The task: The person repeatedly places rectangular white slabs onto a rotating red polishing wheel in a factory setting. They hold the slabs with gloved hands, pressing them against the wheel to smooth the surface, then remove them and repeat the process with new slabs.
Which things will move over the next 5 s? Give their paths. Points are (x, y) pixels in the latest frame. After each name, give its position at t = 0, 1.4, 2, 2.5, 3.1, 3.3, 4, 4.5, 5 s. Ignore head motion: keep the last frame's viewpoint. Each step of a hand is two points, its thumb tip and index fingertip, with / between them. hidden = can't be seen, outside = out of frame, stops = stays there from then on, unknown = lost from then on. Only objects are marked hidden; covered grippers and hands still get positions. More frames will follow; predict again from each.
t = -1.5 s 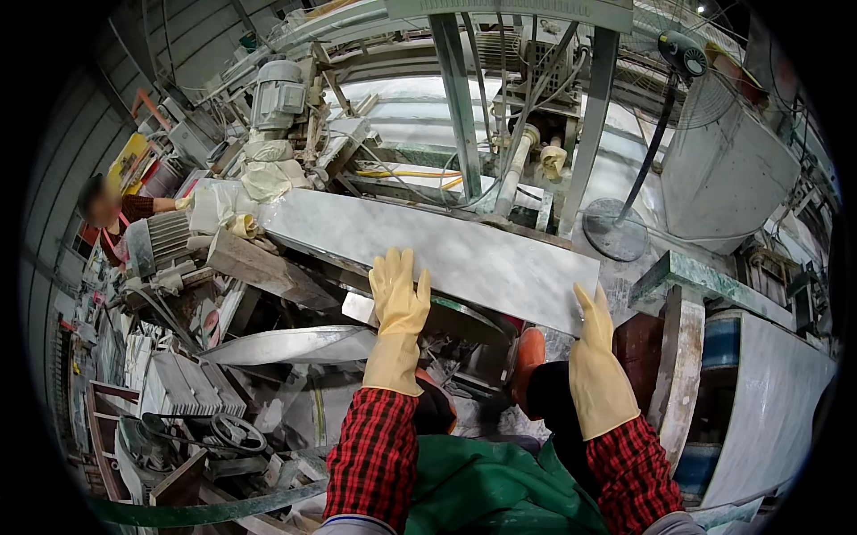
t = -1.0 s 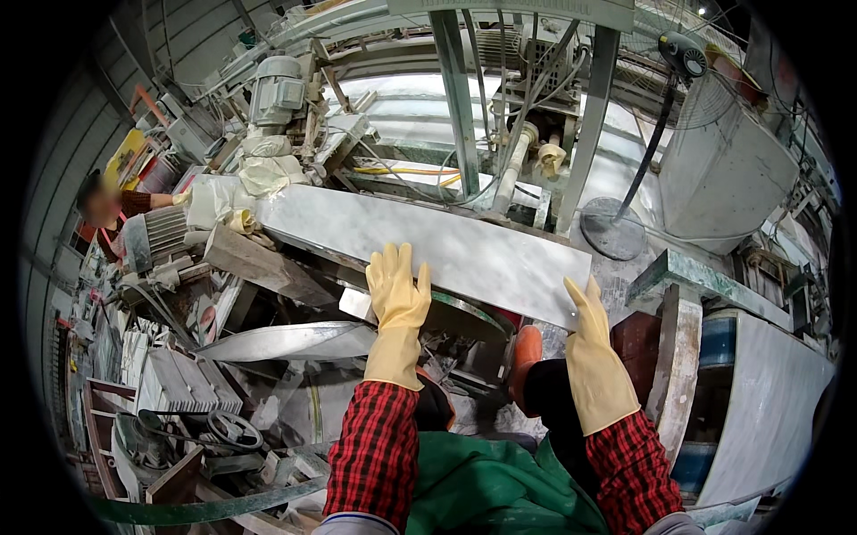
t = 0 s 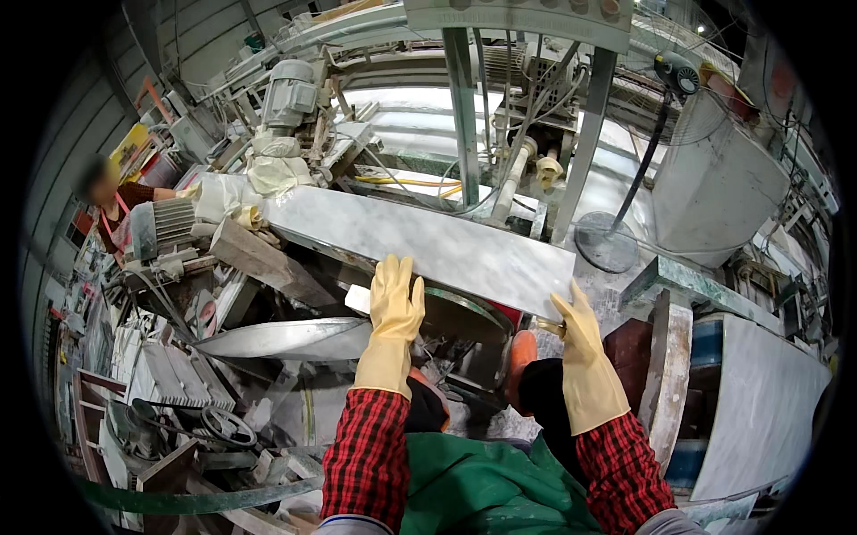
white marble slab: (449, 251) (438, 253) (432, 248) (425, 248) (423, 247) (420, 246) (411, 244) (406, 244) (408, 238)
left hand: (420, 282)/(409, 260) (419, 282)/(408, 260) (418, 282)/(409, 263) (418, 282)/(408, 260) (419, 283)/(409, 260) (418, 283)/(408, 261) (418, 283)/(409, 261) (415, 284)/(405, 262) (402, 275)/(393, 252)
right hand: (554, 295)/(566, 276) (545, 297)/(539, 293) (546, 305)/(535, 300) (533, 302)/(525, 296) (543, 305)/(529, 299) (542, 305)/(527, 297) (539, 304)/(525, 298) (538, 304)/(522, 296) (602, 283)/(591, 273)

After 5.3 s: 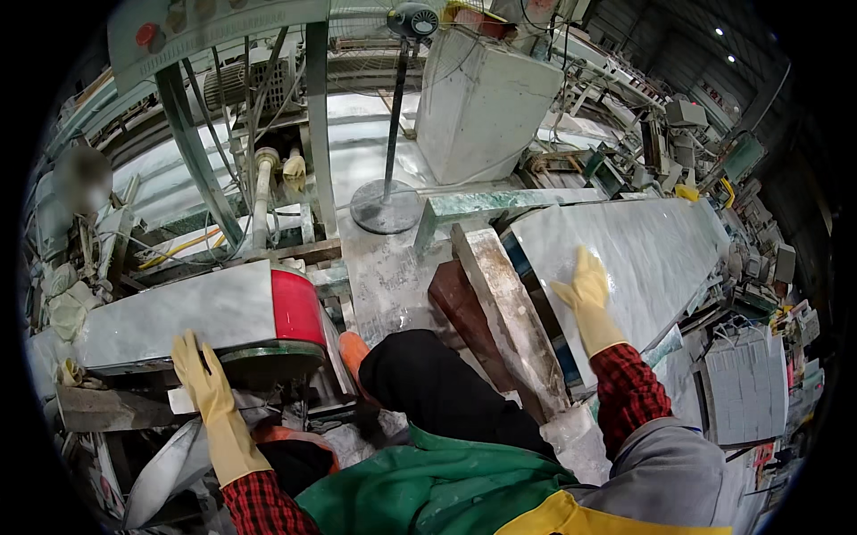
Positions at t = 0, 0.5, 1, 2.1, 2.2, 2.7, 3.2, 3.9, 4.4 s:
white marble slab: (190, 313) (176, 315) (175, 317) (171, 320) (168, 319) (169, 318) (161, 322) (155, 322) (154, 320)
white marble slab: (569, 288) (559, 293) (536, 297) (525, 302) (519, 300) (516, 302) stops
right hand: (556, 287)/(581, 248) (575, 288)/(592, 284) (551, 291)/(571, 298) (547, 327)/(554, 317) stops

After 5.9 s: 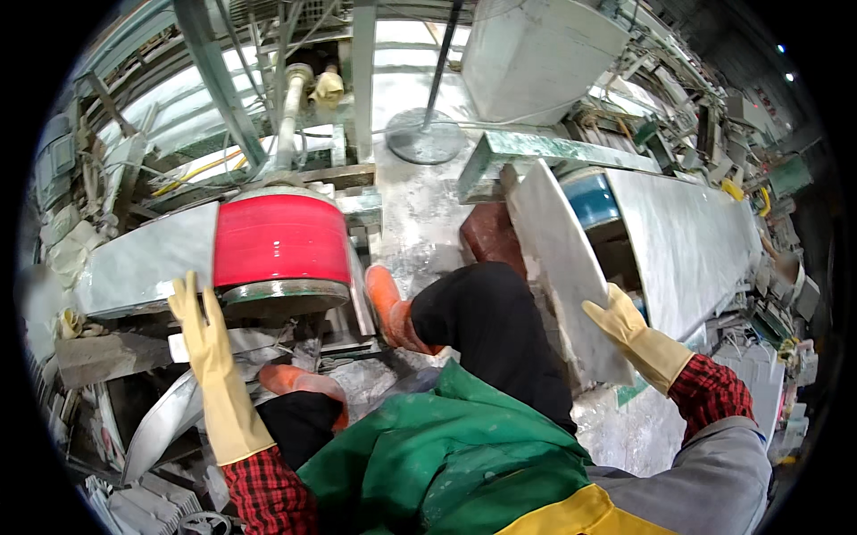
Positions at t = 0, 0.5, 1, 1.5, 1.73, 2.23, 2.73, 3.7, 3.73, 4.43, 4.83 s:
white marble slab: (151, 259) (134, 271) (134, 265) (131, 267) (131, 266) (126, 268) (118, 277) (68, 323) stops
white marble slab: (568, 270) (568, 275) (571, 275) (571, 274) (572, 275) (571, 275) (566, 273) (231, 212) (227, 220) (295, 221) (292, 227)
left hand: (203, 298)/(193, 279) (217, 297)/(198, 276) (220, 294)/(203, 272) (212, 295)/(201, 280) (221, 296)/(202, 273) (220, 292)/(199, 271) (219, 284)/(194, 267) (235, 223)/(261, 202) (230, 229)/(254, 208) (260, 238)/(275, 221) (258, 244)/(274, 227)
right hand: (589, 305)/(597, 292) (587, 304)/(593, 292) (590, 304)/(596, 291) (589, 305)/(595, 290) (590, 304)/(596, 290) (590, 304)/(595, 291) (592, 300)/(601, 294) (329, 125)/(314, 83) (345, 121)/(335, 76) (437, 185)/(430, 180) (424, 188)/(419, 184)

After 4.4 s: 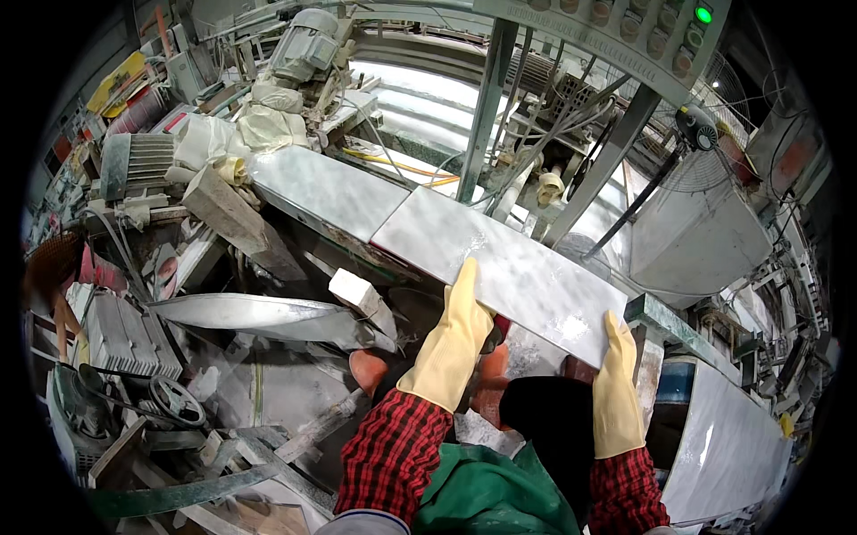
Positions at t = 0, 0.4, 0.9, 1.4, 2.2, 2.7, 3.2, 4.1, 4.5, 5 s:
white marble slab: (502, 272) (497, 274) (482, 271) (476, 266) (465, 256) (455, 251) (449, 250) (439, 247) (436, 240) (423, 237)
left hand: (470, 263)/(482, 259) (471, 267)/(482, 264) (445, 294)/(452, 303) (424, 266)/(418, 242) (417, 274)/(411, 250) (430, 289)/(430, 257) (429, 288)/(429, 255) (428, 288)/(426, 261) stops
right hand: (609, 312)/(603, 305) (597, 308)/(592, 303) (583, 305)/(575, 300) (570, 300)/(562, 296) (565, 315)/(558, 306) (553, 318)/(555, 299) (547, 318)/(548, 297) (541, 319)/(541, 296) (539, 317)/(535, 299) (539, 321)/(523, 309)

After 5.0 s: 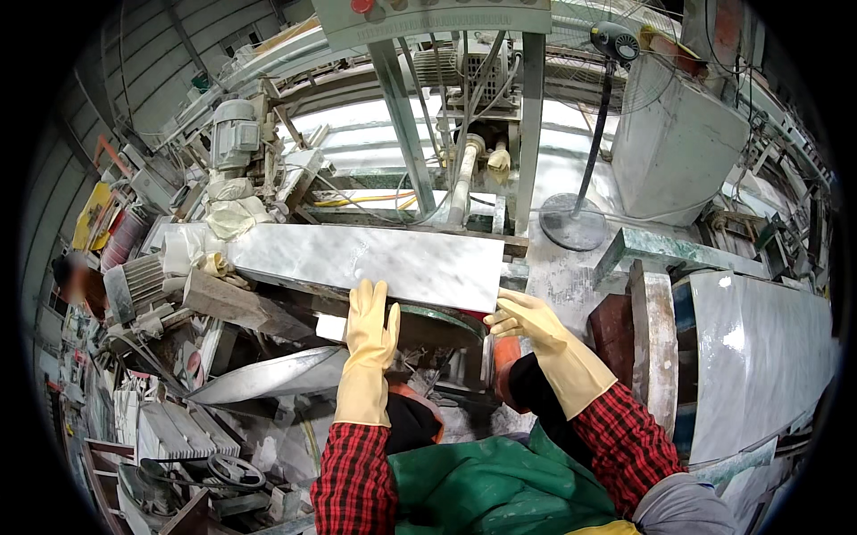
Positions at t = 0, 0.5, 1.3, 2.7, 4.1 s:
white marble slab: (376, 263) (370, 263) (359, 261) (347, 260) (350, 254)
left hand: (394, 308)/(382, 284) (391, 311)/(379, 288) (392, 309)/(379, 287) (385, 313)/(365, 288) (371, 311)/(356, 286)
right hand: (509, 299)/(496, 292) (537, 282)/(525, 278) (566, 267)/(555, 259) (579, 268)/(568, 259) (617, 274)/(613, 260)

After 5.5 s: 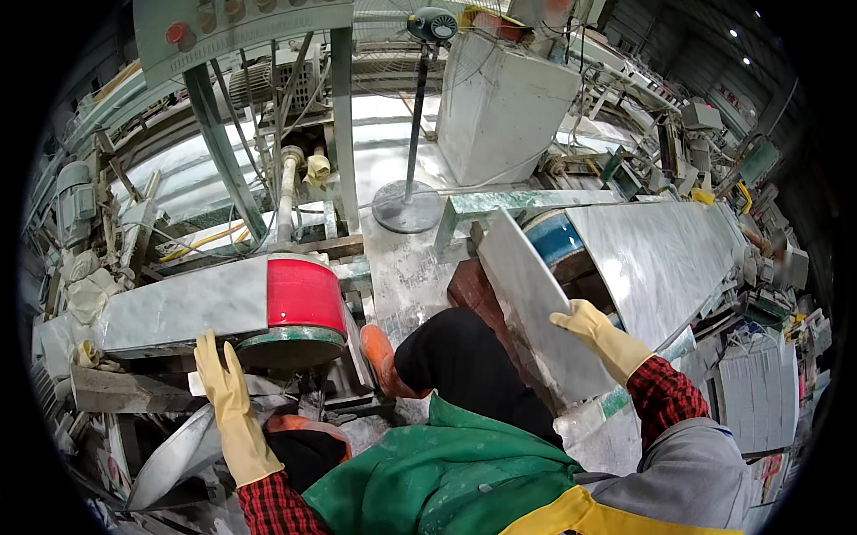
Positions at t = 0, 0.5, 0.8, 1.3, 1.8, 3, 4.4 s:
white marble slab: (183, 308) (183, 306) (179, 307) (174, 312) (167, 315) (165, 311) (155, 315)
right hand: (553, 317)/(564, 316) (554, 314)/(563, 309) (563, 307)/(571, 303) (569, 317)/(570, 310) (573, 320)/(578, 316) (575, 333)/(571, 322) (575, 333)/(570, 321)

